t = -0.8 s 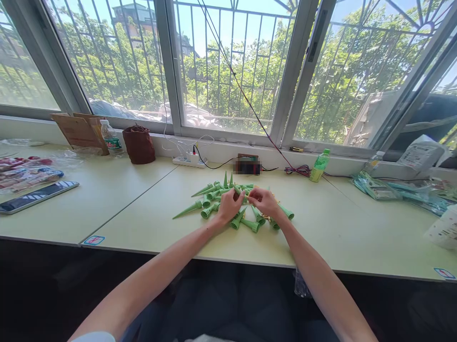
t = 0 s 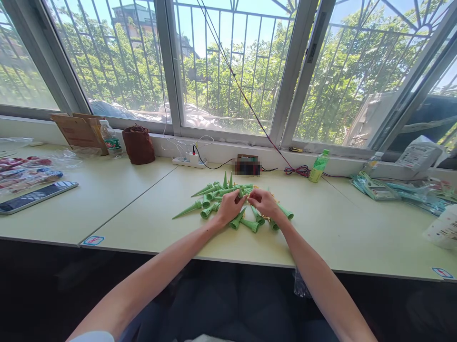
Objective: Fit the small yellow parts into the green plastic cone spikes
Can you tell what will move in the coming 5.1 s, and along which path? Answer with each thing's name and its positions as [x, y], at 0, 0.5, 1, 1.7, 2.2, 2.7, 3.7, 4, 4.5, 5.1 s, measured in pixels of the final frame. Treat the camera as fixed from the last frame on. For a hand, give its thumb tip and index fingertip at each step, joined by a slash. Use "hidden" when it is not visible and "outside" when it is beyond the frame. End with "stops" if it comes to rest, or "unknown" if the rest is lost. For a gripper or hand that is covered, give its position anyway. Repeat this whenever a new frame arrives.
left hand: [247, 196]/[239, 203] [248, 197]/[244, 202] [248, 197]/[245, 203] [248, 197]/[240, 204] [246, 195]/[244, 200] [247, 195]/[245, 200] [243, 194]/[247, 192] stops

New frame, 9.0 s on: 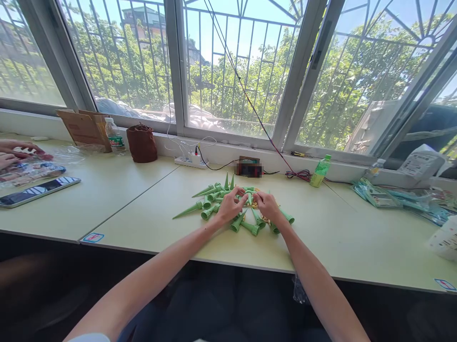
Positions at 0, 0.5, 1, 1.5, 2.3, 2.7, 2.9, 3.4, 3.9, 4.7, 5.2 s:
left hand: [248, 196]/[246, 194] [249, 196]/[246, 193] [249, 197]/[246, 192] [249, 196]/[246, 191] [250, 198]/[247, 193] [250, 199]/[247, 193] [250, 199]/[247, 193] [251, 198]/[248, 195] [249, 194]/[247, 197] [245, 190]/[246, 209] [245, 191]/[247, 209]

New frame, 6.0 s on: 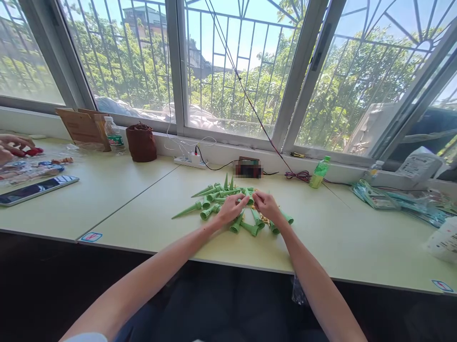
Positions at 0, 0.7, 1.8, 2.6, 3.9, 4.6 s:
left hand: [249, 197]/[247, 206] [252, 202]/[250, 201] [251, 204]/[253, 202] stops

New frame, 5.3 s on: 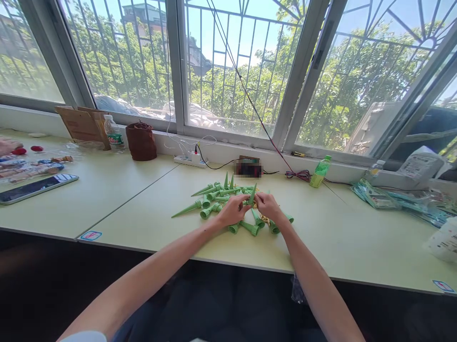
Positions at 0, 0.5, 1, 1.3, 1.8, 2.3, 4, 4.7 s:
left hand: [251, 206]/[253, 201] [251, 206]/[254, 200] [250, 205]/[253, 198] [250, 205]/[253, 199] [250, 200]/[251, 193] [248, 190]/[248, 195] [249, 199]/[251, 198] [250, 199]/[251, 198]

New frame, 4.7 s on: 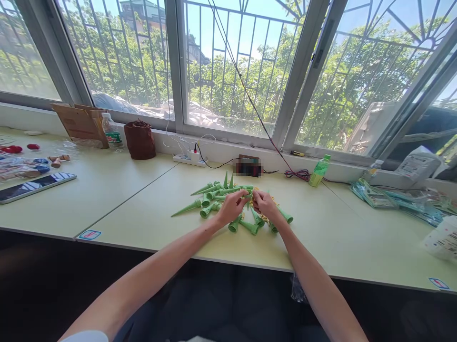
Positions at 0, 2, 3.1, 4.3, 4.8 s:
left hand: [249, 199]/[250, 198] [245, 186]/[249, 205] [251, 195]/[248, 202] [250, 195]/[249, 191] [248, 190]/[248, 208]

